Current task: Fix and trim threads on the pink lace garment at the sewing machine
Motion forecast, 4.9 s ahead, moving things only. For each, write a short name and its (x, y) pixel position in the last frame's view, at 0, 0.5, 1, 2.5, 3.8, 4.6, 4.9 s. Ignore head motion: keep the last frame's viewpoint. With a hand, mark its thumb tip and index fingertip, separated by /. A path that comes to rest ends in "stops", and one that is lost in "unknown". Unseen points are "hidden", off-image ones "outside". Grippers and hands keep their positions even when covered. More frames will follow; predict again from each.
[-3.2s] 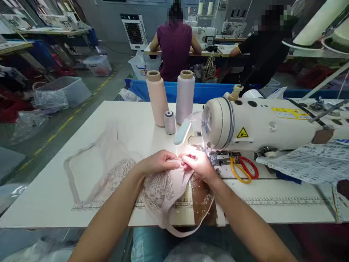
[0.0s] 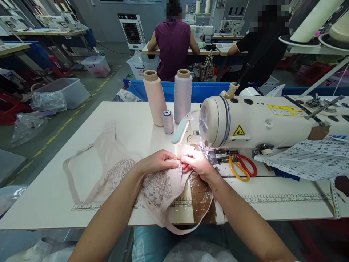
pink lace bra: (157, 188) (157, 188) (157, 187) (152, 182) (155, 188) (152, 183) (151, 184)
left hand: (181, 165)/(169, 168) (181, 166)/(171, 170) (181, 166)/(174, 170) (173, 157)/(164, 161) (181, 166)/(169, 167) (174, 159)/(169, 162) (175, 160)/(166, 163)
right hand: (177, 159)/(179, 160) (177, 160)/(180, 161) (176, 161)/(180, 162) (181, 154)/(182, 158) (179, 157)/(185, 165) (179, 164)/(171, 161) (179, 165)/(173, 164)

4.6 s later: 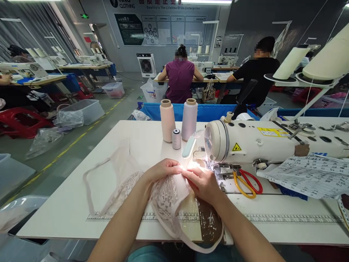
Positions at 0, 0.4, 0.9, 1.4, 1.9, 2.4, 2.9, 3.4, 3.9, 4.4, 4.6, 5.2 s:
pink lace bra: (164, 194) (163, 194) (165, 194) (164, 193) (165, 194) (166, 196) (167, 196) (168, 197) (171, 196) stops
right hand: (188, 177)/(180, 174) (188, 177)/(182, 176) (192, 173)/(185, 172) (193, 173)/(192, 176) (191, 198)/(189, 204) (190, 205)/(188, 209) (190, 201)/(188, 205) (193, 197)/(190, 200) (195, 179)/(194, 180) stops

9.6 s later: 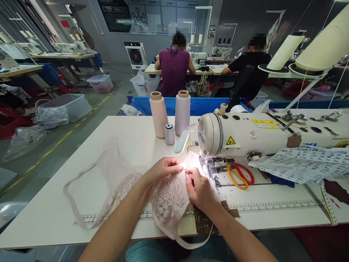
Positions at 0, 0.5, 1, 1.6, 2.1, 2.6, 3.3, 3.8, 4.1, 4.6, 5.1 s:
right hand: (189, 175)/(186, 173) (189, 176)/(185, 173) (188, 175)/(185, 174) (188, 173)/(187, 174) (188, 173)/(188, 179) (191, 170)/(190, 173) (193, 167)/(192, 173) (203, 179)/(201, 181) (202, 193)/(200, 192) (205, 186)/(202, 181) (190, 175)/(186, 174)

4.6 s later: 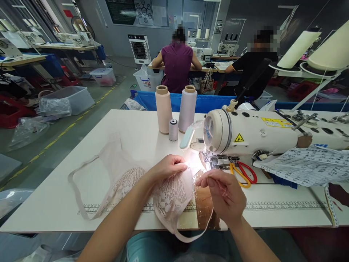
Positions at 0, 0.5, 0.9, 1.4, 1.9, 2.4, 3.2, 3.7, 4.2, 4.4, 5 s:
right hand: (210, 182)/(209, 177) (194, 171)/(190, 170) (208, 172)/(204, 168) (195, 173)/(189, 172) (195, 173)/(189, 171) (195, 174)/(189, 172) (200, 172)/(194, 174) (198, 170)/(193, 173) stops

